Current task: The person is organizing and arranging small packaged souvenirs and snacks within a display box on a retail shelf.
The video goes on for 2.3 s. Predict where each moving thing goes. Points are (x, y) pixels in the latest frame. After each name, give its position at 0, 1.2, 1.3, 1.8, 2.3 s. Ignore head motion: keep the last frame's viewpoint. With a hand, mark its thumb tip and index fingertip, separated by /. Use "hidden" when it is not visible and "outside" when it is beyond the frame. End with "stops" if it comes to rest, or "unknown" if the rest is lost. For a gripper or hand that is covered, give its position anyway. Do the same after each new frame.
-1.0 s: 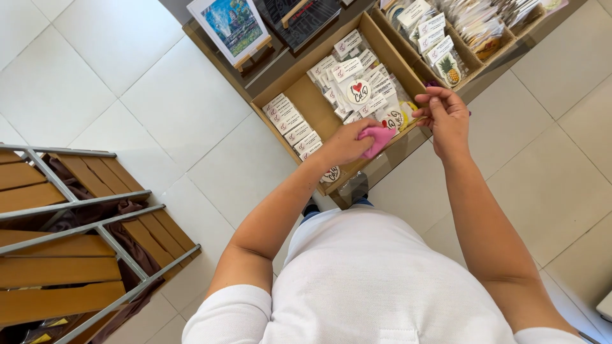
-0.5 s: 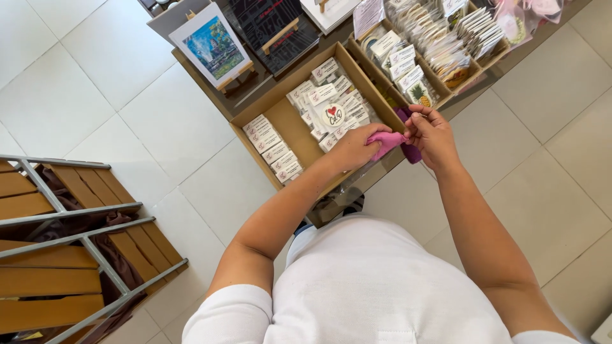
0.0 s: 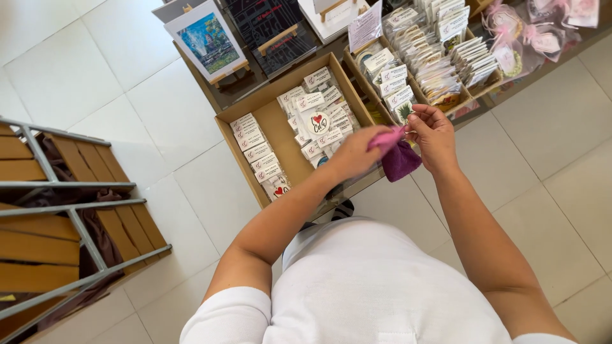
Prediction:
pink cloth: (385, 140) (313, 143) (301, 147) (287, 158) (238, 138)
left hand: (384, 149)/(393, 131) (322, 156)/(314, 125) (306, 159)/(302, 126) (285, 161)/(291, 147) (243, 135)/(246, 119)
right hand: (412, 117)/(414, 109) (319, 141)/(311, 138) (315, 140)/(306, 139) (299, 149)/(297, 146) (340, 118)/(353, 105)

